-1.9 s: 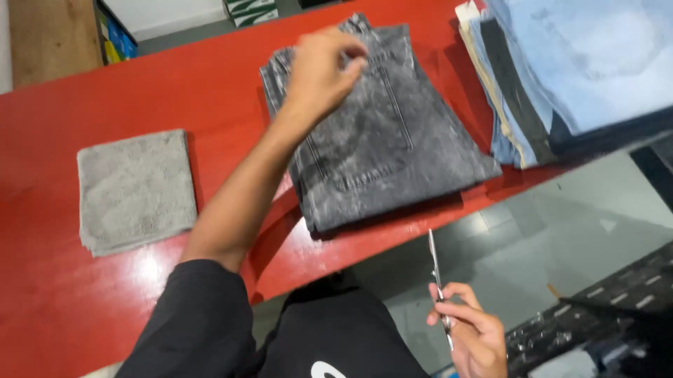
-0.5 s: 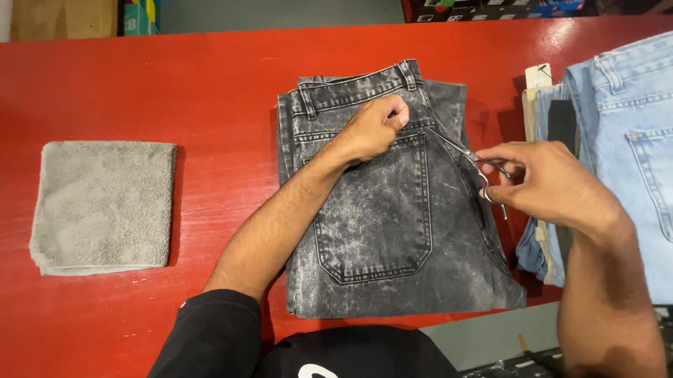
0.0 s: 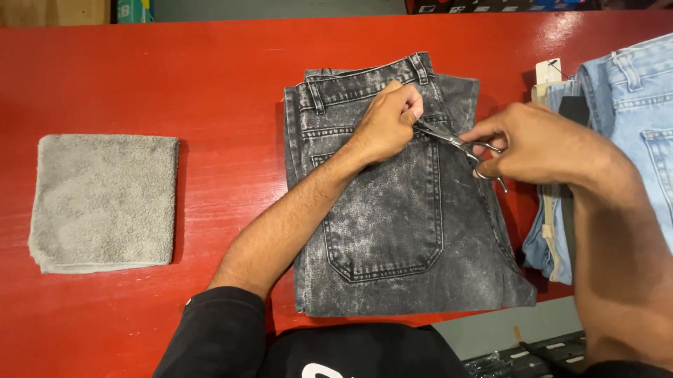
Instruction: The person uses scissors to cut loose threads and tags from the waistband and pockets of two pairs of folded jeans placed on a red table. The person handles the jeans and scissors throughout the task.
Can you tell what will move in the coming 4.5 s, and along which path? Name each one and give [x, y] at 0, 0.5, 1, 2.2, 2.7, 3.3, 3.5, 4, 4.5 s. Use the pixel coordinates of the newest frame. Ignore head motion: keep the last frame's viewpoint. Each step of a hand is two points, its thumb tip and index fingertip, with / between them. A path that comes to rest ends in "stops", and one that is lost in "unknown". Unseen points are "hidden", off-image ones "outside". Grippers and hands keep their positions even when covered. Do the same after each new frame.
silver scissors: [463, 148] [479, 149] [519, 206] [465, 221] [523, 215] [500, 220] [480, 194] [474, 182] [466, 171]
left hand: [412, 112]/[414, 117] [384, 91]/[393, 92] [190, 72]/[195, 71] [219, 91]/[229, 87] [255, 59]/[260, 62] [435, 136]/[434, 136] [421, 128]/[428, 136] [425, 128]/[429, 136] [428, 125]/[426, 131]
right hand: [478, 174]/[460, 142] [497, 170]/[469, 146] [519, 252]/[519, 209] [464, 254]/[459, 207] [514, 257]/[517, 213] [488, 254]/[500, 212] [478, 228]/[485, 189] [478, 217]/[478, 183] [478, 206]/[472, 171]

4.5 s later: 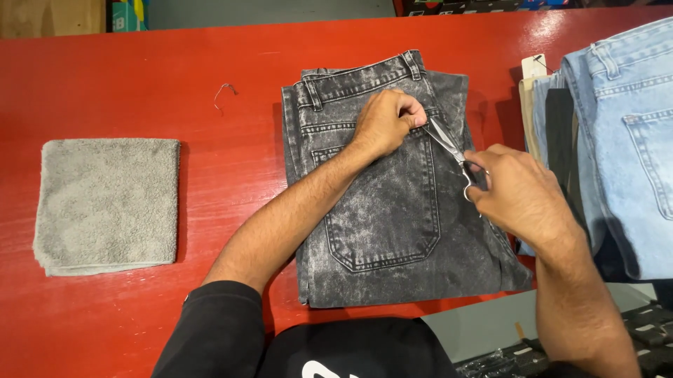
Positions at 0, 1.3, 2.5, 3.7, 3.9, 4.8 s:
silver scissors: [461, 159] [461, 158] [536, 215] [529, 238] [525, 236] [510, 236]
left hand: [422, 118]/[421, 123] [417, 120]/[418, 126] [199, 85]/[216, 79] [359, 105]/[346, 76] [345, 110]/[340, 87] [344, 86]/[334, 74]
right hand: [473, 191]/[466, 159] [478, 188]/[468, 154] [531, 241]/[540, 205] [515, 261]/[536, 227] [512, 263]/[531, 230] [500, 261]/[518, 227]

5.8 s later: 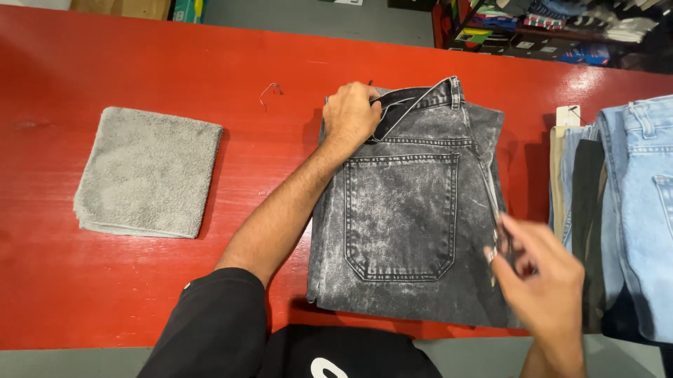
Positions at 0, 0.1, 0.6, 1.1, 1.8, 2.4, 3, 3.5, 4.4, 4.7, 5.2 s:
silver scissors: [496, 220] [477, 172] [409, 102] [405, 105] [405, 105] [455, 97] [552, 180] [510, 173] [518, 153] [515, 136] [501, 133]
left hand: [376, 105]/[380, 102] [377, 102]/[378, 99] [384, 95]/[388, 86] [385, 93]/[391, 86] [387, 93]/[390, 91] [386, 92]/[391, 85] [379, 85]/[381, 72] [447, 87]/[446, 87] [307, 58]/[302, 40] [453, 84]/[452, 87] [451, 95]/[444, 98]
right hand: [492, 245]/[504, 212] [479, 203]/[483, 171] [420, 129]/[415, 99] [418, 135]/[412, 106] [415, 134]/[409, 107] [431, 110]/[459, 80] [518, 198]/[536, 173] [491, 202]/[498, 169] [508, 166]/[497, 148] [499, 154]/[495, 136] [482, 153]/[483, 132]

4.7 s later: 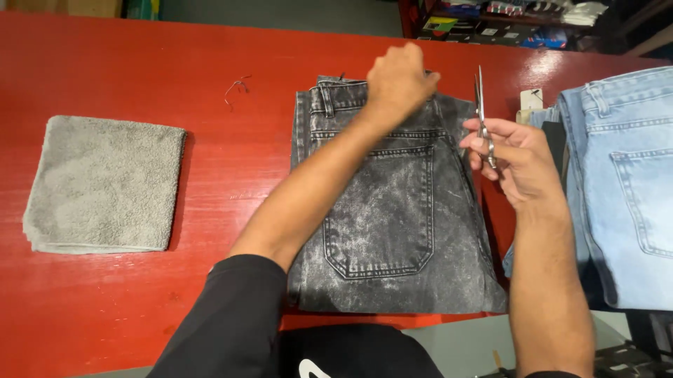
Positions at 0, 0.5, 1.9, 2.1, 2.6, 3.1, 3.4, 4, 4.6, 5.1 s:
silver scissors: [483, 126] [470, 124] [449, 107] [448, 107] [446, 109] [446, 108] [446, 108] [498, 110] [523, 153] [430, 94]
left hand: [421, 76]/[420, 80] [419, 87]/[413, 91] [438, 94]/[407, 79] [439, 95]/[406, 80] [440, 96]/[408, 80] [439, 97]/[407, 81] [438, 96]/[407, 81] [435, 97]/[403, 78] [379, 174]/[384, 175] [375, 172]/[378, 169]
right hand: [468, 145]/[464, 127] [453, 145]/[453, 124] [445, 139]/[454, 109] [443, 138]/[453, 111] [441, 140]/[446, 117] [443, 137]/[447, 114] [446, 137]/[447, 112] [474, 122]/[487, 101] [499, 153]/[516, 144] [429, 111]/[426, 97]

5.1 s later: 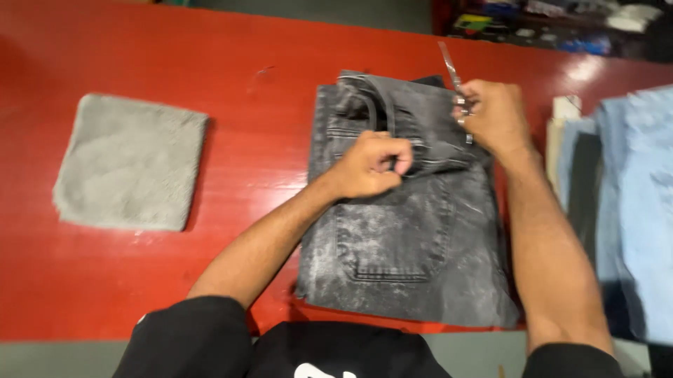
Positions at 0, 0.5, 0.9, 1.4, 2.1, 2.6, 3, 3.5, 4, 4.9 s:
silver scissors: [461, 97] [436, 24] [557, 198] [540, 343] [509, 360] [500, 351] [500, 354] [501, 359] [449, 247] [423, 153]
dark grey acid-wash jeans: [405, 205] [394, 208] [399, 205] [408, 197] [405, 199] [404, 198] [406, 197] [407, 198] [408, 192] [401, 186]
left hand: [395, 175]/[398, 172] [396, 179]/[397, 173] [394, 160]/[409, 110] [349, 108]/[340, 81] [454, 231]/[450, 234] [450, 222]/[443, 235] [450, 223]/[441, 238] [449, 224]/[439, 238] [445, 243]/[442, 241] [354, 111]/[349, 80]
right hand: [458, 114]/[456, 99] [406, 31]/[420, 14] [515, 206]/[532, 188] [507, 345]/[523, 334] [478, 357]/[489, 354] [467, 352]/[477, 348] [468, 357]/[479, 351] [465, 362]/[477, 357] [424, 239]/[440, 225] [418, 174]/[420, 153]

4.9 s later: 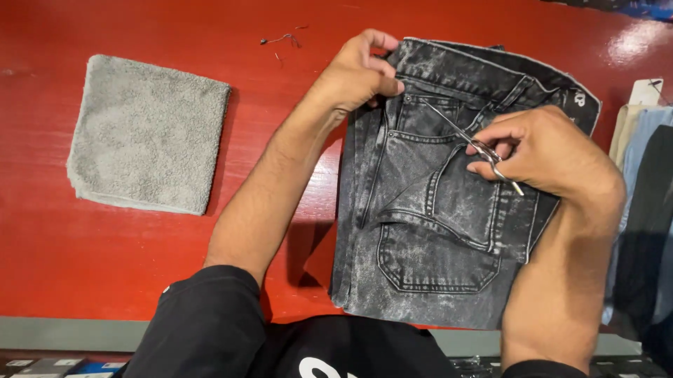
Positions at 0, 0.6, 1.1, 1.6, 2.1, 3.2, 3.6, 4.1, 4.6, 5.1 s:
silver scissors: [478, 147] [478, 142] [478, 138] [480, 139] [483, 139] [459, 117] [458, 115] [464, 116] [481, 109] [462, 116]
left hand: [400, 91]/[396, 51] [404, 88]/[393, 59] [413, 88]/[390, 58] [409, 87]/[388, 58] [406, 86]/[390, 60] [421, 92]/[397, 65] stops
right hand: [469, 172]/[473, 146] [474, 165]/[473, 142] [475, 159]/[475, 146] [471, 161]/[473, 147] [471, 164]/[478, 150] [460, 152]/[470, 130] [461, 145]/[466, 127] [463, 138]/[473, 128] [466, 139]/[491, 125] [460, 149]/[468, 125]

